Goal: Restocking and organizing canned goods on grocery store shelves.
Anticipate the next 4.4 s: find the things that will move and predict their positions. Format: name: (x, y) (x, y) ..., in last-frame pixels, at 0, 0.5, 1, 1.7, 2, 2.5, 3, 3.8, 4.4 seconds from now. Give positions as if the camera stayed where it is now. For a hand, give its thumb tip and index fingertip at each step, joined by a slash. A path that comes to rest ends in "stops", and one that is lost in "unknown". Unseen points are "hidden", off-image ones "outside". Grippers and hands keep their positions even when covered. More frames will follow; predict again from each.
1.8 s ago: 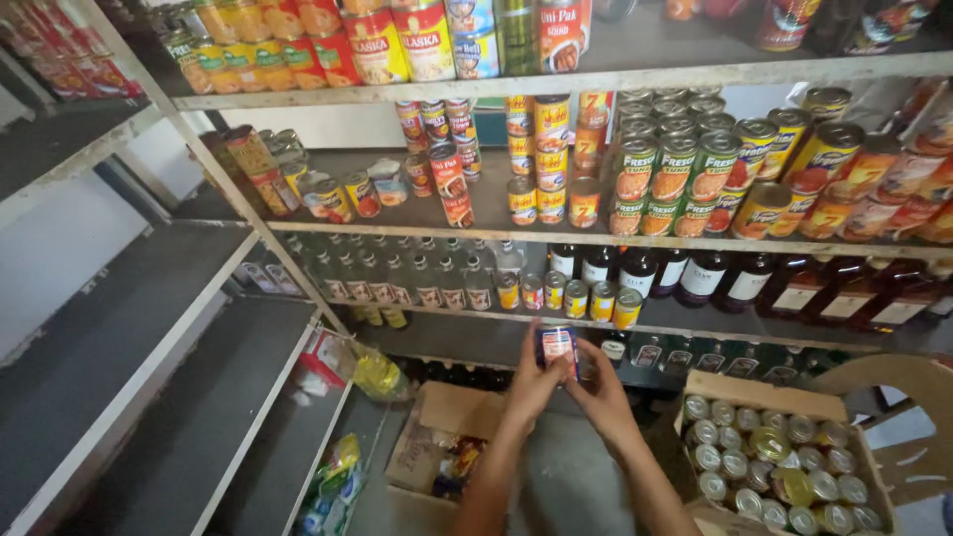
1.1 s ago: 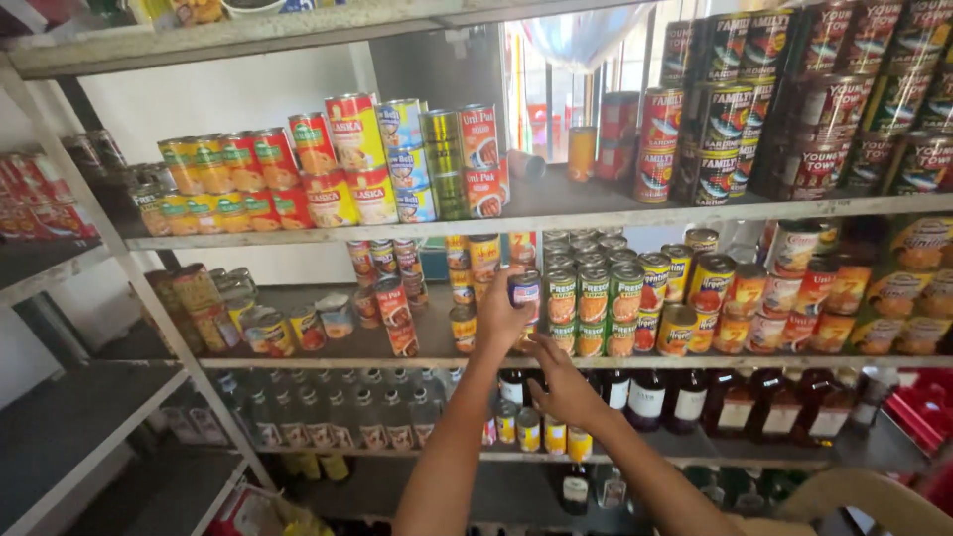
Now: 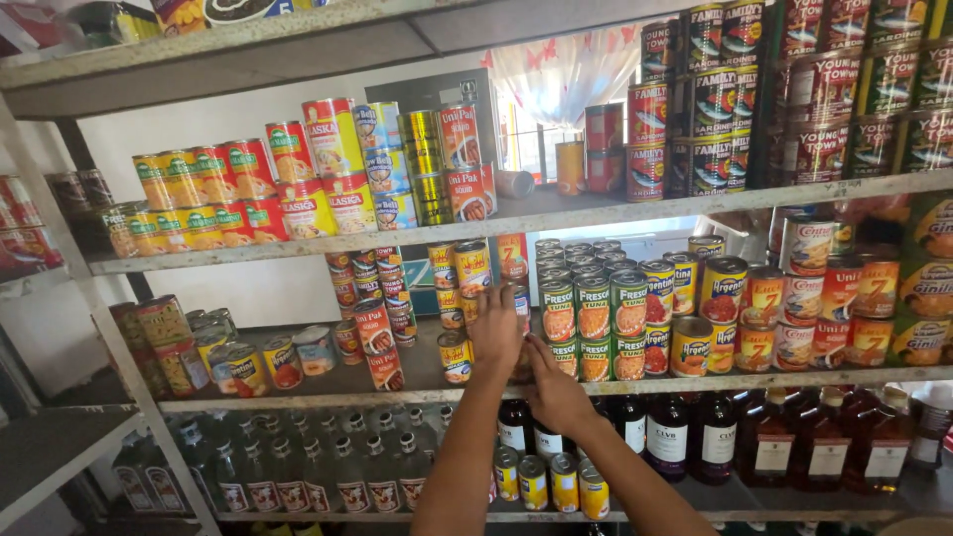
left hand: (523, 320)/(510, 288) (522, 312)/(511, 288) (518, 295)/(517, 298) (524, 302)/(515, 293) (525, 308)/(517, 292) (526, 309)/(518, 291) (523, 340)/(517, 326) outside outside
right hand: (534, 391)/(529, 340) (533, 389)/(531, 342) (530, 391)/(532, 344) (535, 396)/(531, 350) (535, 399)/(535, 344) (536, 397)/(535, 340) (536, 395)/(541, 361) outside outside

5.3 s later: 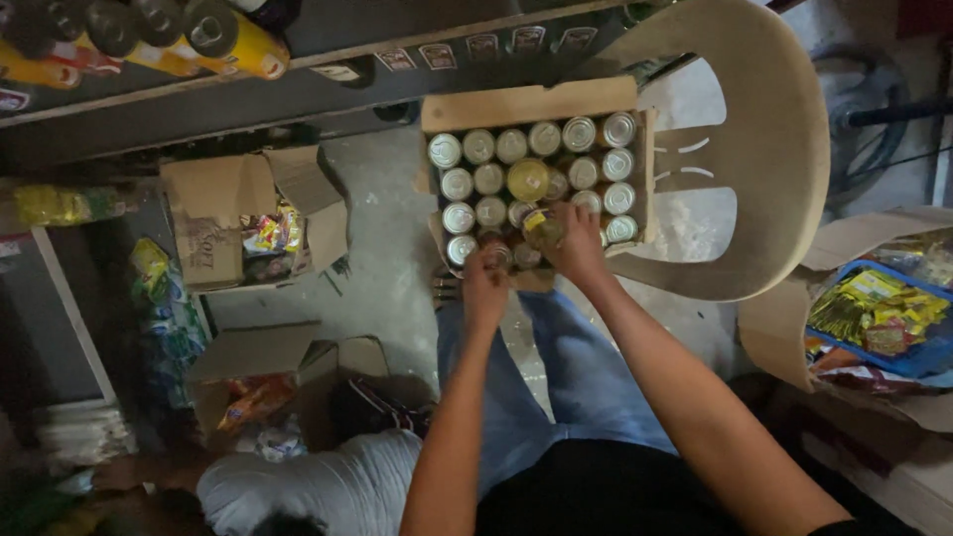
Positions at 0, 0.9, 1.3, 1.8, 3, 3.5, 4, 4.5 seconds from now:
yellow Argentina can: (542, 228) (534, 227) (543, 228) (454, 213) outside hidden hidden outside
left hand: (505, 271)/(494, 256) (502, 226)/(496, 198) (515, 198)/(539, 186) (405, 179)/(448, 170) unknown
right hand: (544, 240)/(555, 204) (541, 250)/(541, 214) (582, 238)/(525, 262) (476, 237)/(460, 267) outside outside outside outside

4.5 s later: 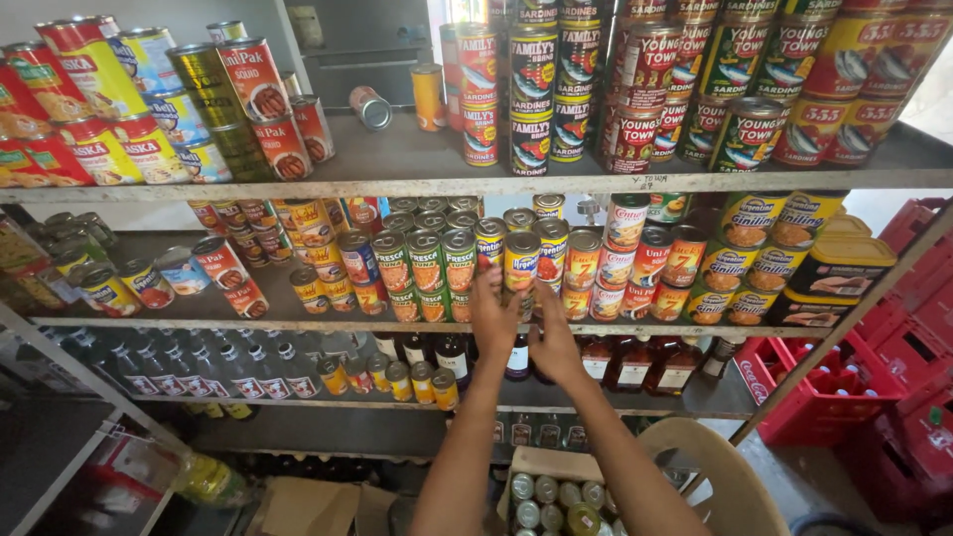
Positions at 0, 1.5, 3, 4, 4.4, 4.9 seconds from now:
left hand: (524, 291)/(499, 271) outside outside (561, 508)/(563, 503) outside outside
right hand: (537, 329)/(538, 279) outside (654, 524)/outside outside/(583, 510) outside/(641, 534) outside

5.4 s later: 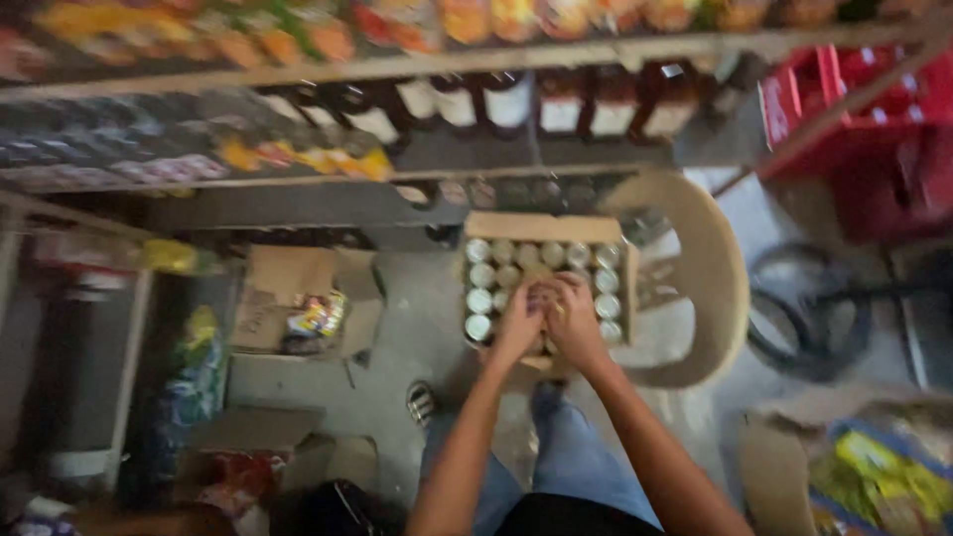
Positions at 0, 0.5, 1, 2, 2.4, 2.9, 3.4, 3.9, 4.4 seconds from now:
stack of two red Uni Pak cans: hidden outside outside outside (15, 11) outside outside outside outside
small yellow can: hidden (147, 40) (147, 40) (147, 40) (147, 40) (147, 40) (147, 40) (115, 41) (46, 55)
left hand: (546, 305)/(542, 283) (397, 244)/(389, 218) (267, 215)/(260, 195) (44, 72)/outside (67, 50)/(3, 13) (92, 29)/outside (65, 49)/outside (120, 59)/(50, 17) (64, 76)/outside
right hand: (549, 302)/(547, 280) (390, 255)/(377, 226) (228, 228)/(196, 202) (91, 117)/(67, 101) (105, 100)/(101, 86) (159, 87)/(159, 76) (129, 115)/(109, 101) (152, 118)/(137, 104) (153, 92)/(128, 30)

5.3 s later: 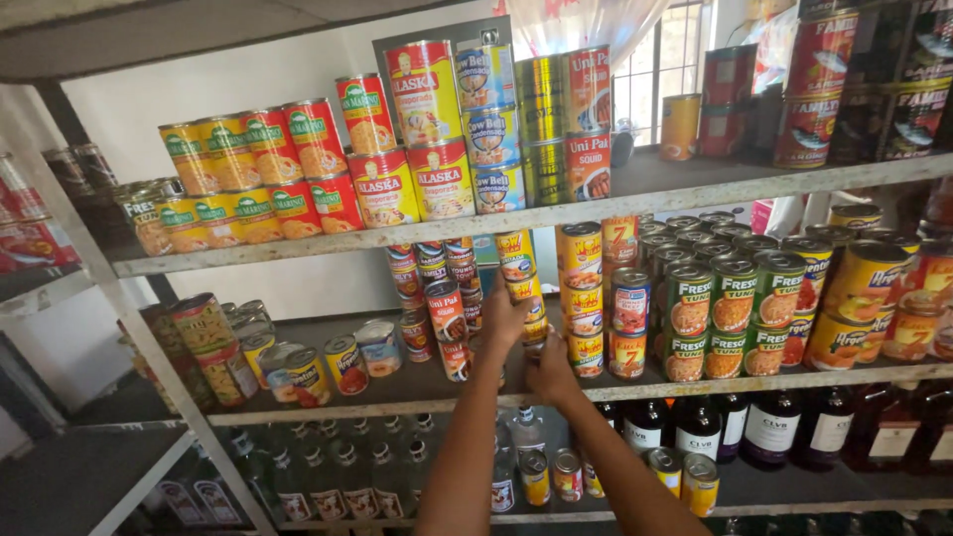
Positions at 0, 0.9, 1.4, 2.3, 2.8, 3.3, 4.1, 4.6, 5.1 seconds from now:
stack of small yellow cans: (523, 289) (521, 292) (495, 290) stops
stack of small yellow cans: (584, 304) (584, 304) (584, 304) (584, 304) (591, 306) (551, 307) (538, 306) stops
left hand: (537, 299)/(509, 265) (538, 288)/(509, 261) (512, 296)/(482, 272) (577, 323)/(524, 286) (610, 347)/(574, 311) (574, 345)/(544, 314) (559, 361)/(529, 323) (559, 383)/(534, 338) (581, 295)/(568, 254)
right hand: (534, 364)/(554, 323) (526, 358)/(543, 317) (524, 363)/(516, 323) (546, 387)/(554, 348) (606, 396)/(604, 358) (568, 378)/(570, 361) (557, 363)/(560, 354) (550, 355)/(555, 354) (565, 373)/(603, 324)

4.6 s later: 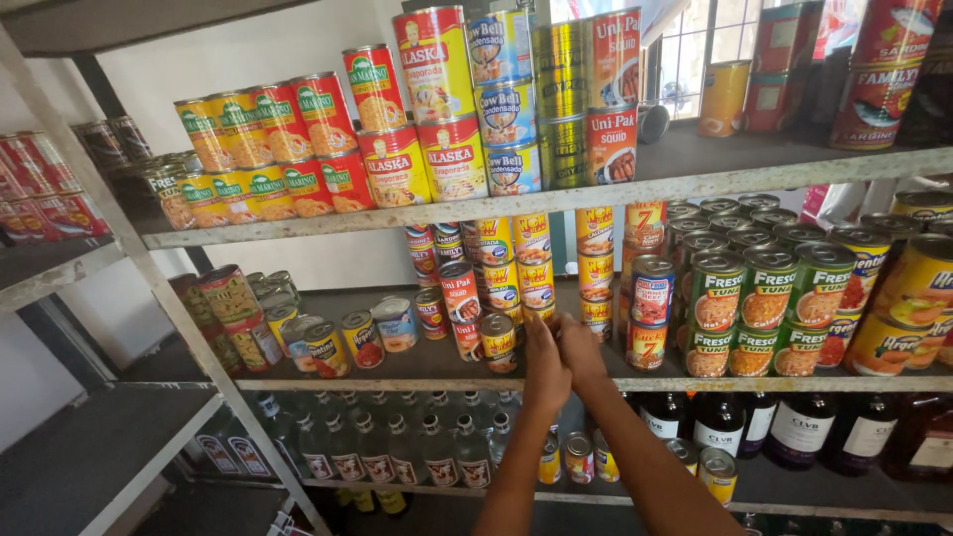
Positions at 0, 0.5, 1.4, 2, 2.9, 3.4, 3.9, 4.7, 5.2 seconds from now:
stack of small yellow cans: (596, 274) (589, 270) (567, 273) (571, 275) (567, 276) stops
left hand: (557, 358)/(533, 312) (578, 272)/(566, 229) (590, 312)/(547, 287) (588, 318)/(555, 290) (544, 357)/(525, 322) (550, 359)/(528, 319) (546, 364)/(526, 325) (564, 376)/(554, 329) (568, 373)/(552, 326)
right hand: (550, 330)/(556, 328) (560, 350)/(603, 301) (556, 341)/(567, 310) (561, 333)/(577, 300) (537, 340)/(550, 326) (549, 334)/(551, 322) (545, 346)/(546, 320) (569, 330)/(580, 296) (559, 325)/(578, 303)

